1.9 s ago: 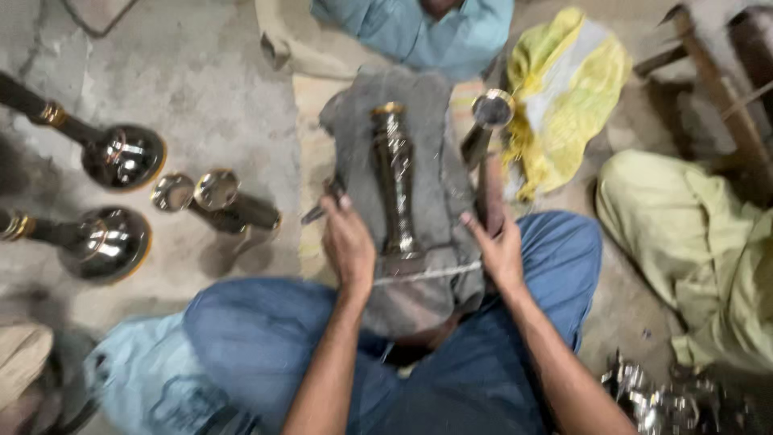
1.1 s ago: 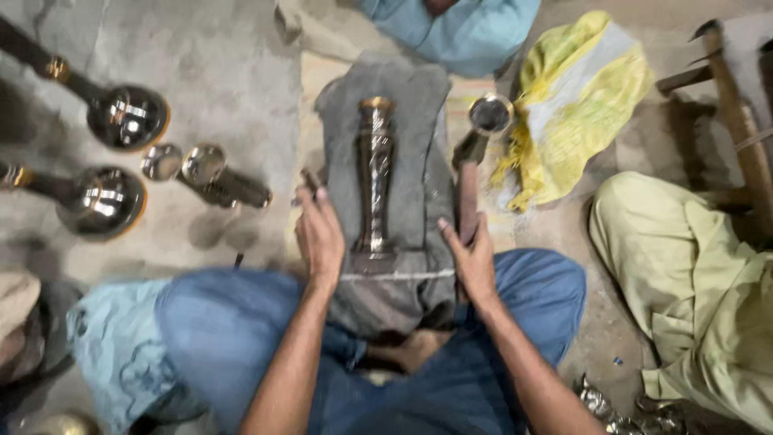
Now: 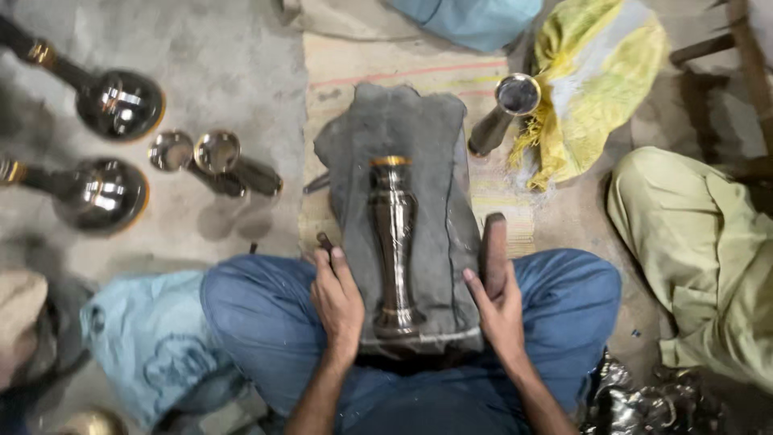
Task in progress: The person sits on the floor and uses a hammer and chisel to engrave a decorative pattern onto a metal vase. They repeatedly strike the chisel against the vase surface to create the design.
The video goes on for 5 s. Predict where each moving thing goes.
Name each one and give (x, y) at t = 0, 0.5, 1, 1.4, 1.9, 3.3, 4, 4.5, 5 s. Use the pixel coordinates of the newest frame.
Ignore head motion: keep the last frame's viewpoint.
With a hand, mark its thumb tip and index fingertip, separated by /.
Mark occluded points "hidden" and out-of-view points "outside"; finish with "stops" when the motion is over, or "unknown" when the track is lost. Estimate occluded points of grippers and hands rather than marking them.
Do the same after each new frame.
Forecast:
small metal chisel: (325, 243) (321, 248) (331, 239) (335, 260) (340, 249) (433, 259) (409, 249) stops
wooden block mallet: (494, 256) (489, 257) (494, 248) (396, 194) (381, 193) (523, 269) (502, 213) (496, 227) (465, 215)
grey cloth work cushion: (399, 224) (398, 232) (393, 223) (392, 240) stops
left hand: (339, 249)/(327, 244) (334, 261)/(325, 259) (339, 247)/(334, 244) (345, 272)/(329, 256) (366, 245)/(368, 231) (422, 279)/(434, 251) (407, 274)/(408, 240) (410, 274)/(408, 238) (408, 273)/(402, 243)
right hand: (465, 271)/(483, 266) (465, 273)/(481, 264) (466, 258)/(494, 256) (386, 234)/(420, 170) (368, 231)/(399, 172) (507, 281)/(521, 271) (506, 241)/(528, 224) (504, 243)/(517, 235) (486, 243)/(502, 217)

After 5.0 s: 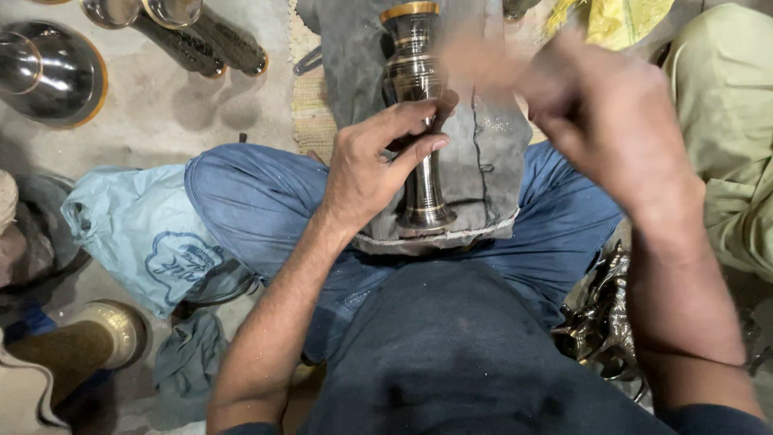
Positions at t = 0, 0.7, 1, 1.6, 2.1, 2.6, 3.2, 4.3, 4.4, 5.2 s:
dark metal vase with gold rim: (418, 97) (420, 94) (480, 143) stops
small metal chisel: (441, 112) (428, 115) (432, 117) (449, 129) (370, 136) (355, 177) (356, 181) (374, 133) (381, 120) (378, 133)
wooden block mallet: (513, 70) (423, 39) (488, 53) (545, 109) (446, 71) (422, 105) (422, 116) (465, 91) (473, 81) (479, 91)
left hand: (440, 146)/(433, 111) (435, 139)/(425, 98) (431, 146)/(432, 106) (440, 156)/(446, 118) (397, 142)/(374, 124) (388, 153)/(367, 156) (386, 155)/(368, 155) (399, 141)/(381, 123) (404, 137)/(382, 121) (405, 138)/(385, 126)
right hand: (536, 105)/(562, 69) (419, 105)/outside (489, 121)/(512, 59) (534, 142)/(554, 117) (506, 56)/(512, 29) (477, 61)/(482, 48) (492, 65)/(509, 59) (515, 110)/(532, 67) (517, 98)/(530, 60) (526, 91)/(546, 69)

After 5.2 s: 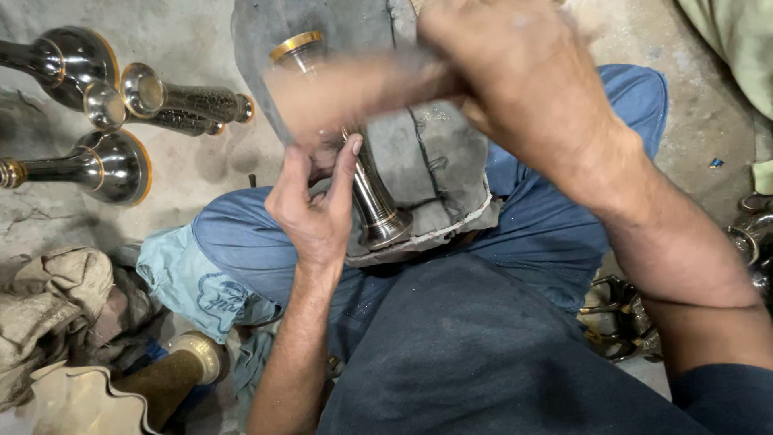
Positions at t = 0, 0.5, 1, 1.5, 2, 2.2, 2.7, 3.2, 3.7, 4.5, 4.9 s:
dark metal vase with gold rim: (360, 163) (360, 163) (360, 163) (360, 163) (360, 163) (360, 163) (360, 163) (348, 139) (353, 132) (329, 143) (329, 143)
small metal chisel: (324, 151) (342, 156) (388, 117) (381, 113) (392, 113) (393, 114) (358, 124) (288, 171) (299, 104) hidden hidden
wooden block mallet: (386, 87) (416, 84) (498, 66) (480, 76) (479, 93) (479, 92) (437, 54) (306, 70) (347, 23) (356, 32) (386, 22)
left hand: (353, 148)/(328, 143) (370, 145)/(350, 128) (390, 140)/(379, 106) (386, 139)/(374, 100) (400, 138)/(388, 95) (396, 140)/(386, 102) (373, 147)/(345, 117) (298, 166)/(285, 161) (315, 108)/(297, 91) (345, 107)/(311, 93) (356, 100)/(327, 90)
right hand: (442, 68)/(443, 41) (456, 75)/(461, 46) (495, 118)/(496, 97) (496, 107)/(511, 84) (497, 116)/(513, 104) (503, 120)/(514, 97) (481, 81)/(478, 36) (335, 125)/(307, 12) (358, 100)/(350, 4) (394, 18)/outside outside

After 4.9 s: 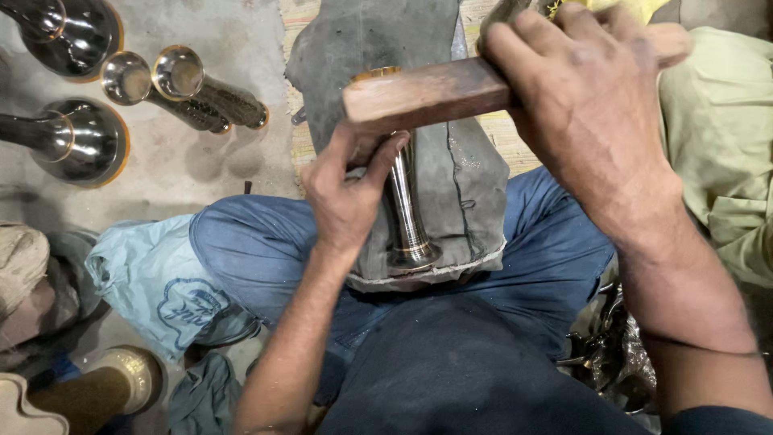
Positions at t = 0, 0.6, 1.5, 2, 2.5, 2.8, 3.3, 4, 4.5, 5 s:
small metal chisel: hidden (443, 135) (434, 138) (368, 132) (349, 177) (343, 176) (361, 152) (391, 113) (429, 114) (457, 126)
wooden block mallet: (465, 87) (512, 146) (506, 132) (435, 72) (382, 115) (377, 112) (403, 101) (449, 59) (503, 85) (566, 122)
left hand: (401, 140)/(377, 126) (439, 157)/(449, 118) (430, 162)/(440, 123) (391, 142)/(372, 132) (375, 150)/(360, 156) (369, 151)/(355, 147) (381, 143)/(361, 146) (406, 131)/(383, 102) (432, 134)/(426, 97) (451, 152)/(458, 116)
right hand: (512, 81)/(520, 62) (520, 167)/(540, 152) (524, 153)/(549, 131) (493, 79)/(504, 57) (446, 48)/(445, 41) (456, 41)/(450, 39) (504, 29)/(489, 16) (502, 87)/(533, 66) (526, 116)/(545, 75) (514, 156)/(538, 149)

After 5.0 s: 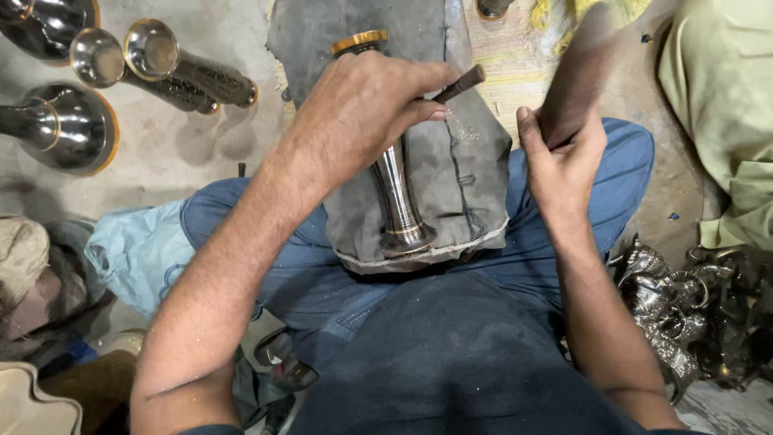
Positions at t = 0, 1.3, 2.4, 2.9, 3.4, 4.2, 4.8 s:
small metal chisel: (454, 88) (441, 84) (426, 79) (365, 74) (353, 88) (341, 118) (393, 91)
wooden block mallet: (577, 79) (578, 95) (510, 70) (471, 8) (414, 7) (418, 40) (572, 22)
left hand: (448, 118)/(455, 76) (435, 111)/(444, 64) (422, 109)/(424, 64) (381, 102)/(358, 62) (382, 111)/(357, 85) (379, 119)/(356, 100) (401, 123)/(383, 79)
right hand: (520, 121)/(546, 111) (534, 111)/(557, 109) (536, 92)/(556, 79) (514, 39)/(540, 4) (483, 36)/(514, 3) (505, 32)/(525, 1) (525, 45)/(555, 15)

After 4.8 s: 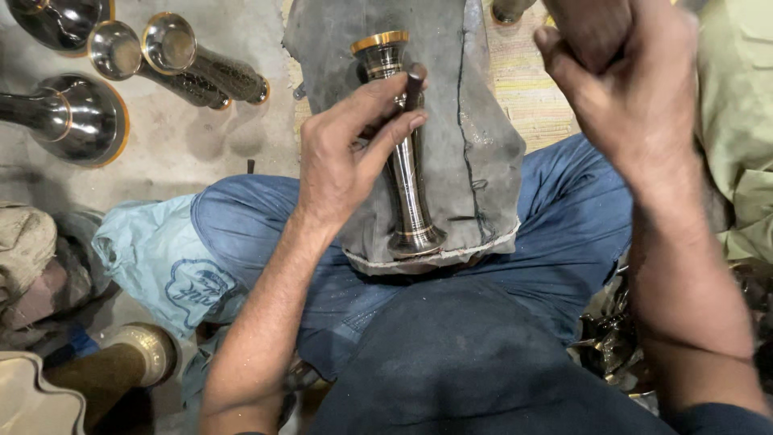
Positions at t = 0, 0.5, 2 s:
small metal chisel: (411, 92) (447, 118) (453, 136)
wooden block mallet: (592, 29) (604, 78) (555, 143)
left hand: (417, 124)/(402, 80) (439, 143)/(446, 104) (433, 153)/(454, 122)
right hand: (544, 51)/(576, 22) (546, 107)/(572, 92) (552, 113)/(581, 119)

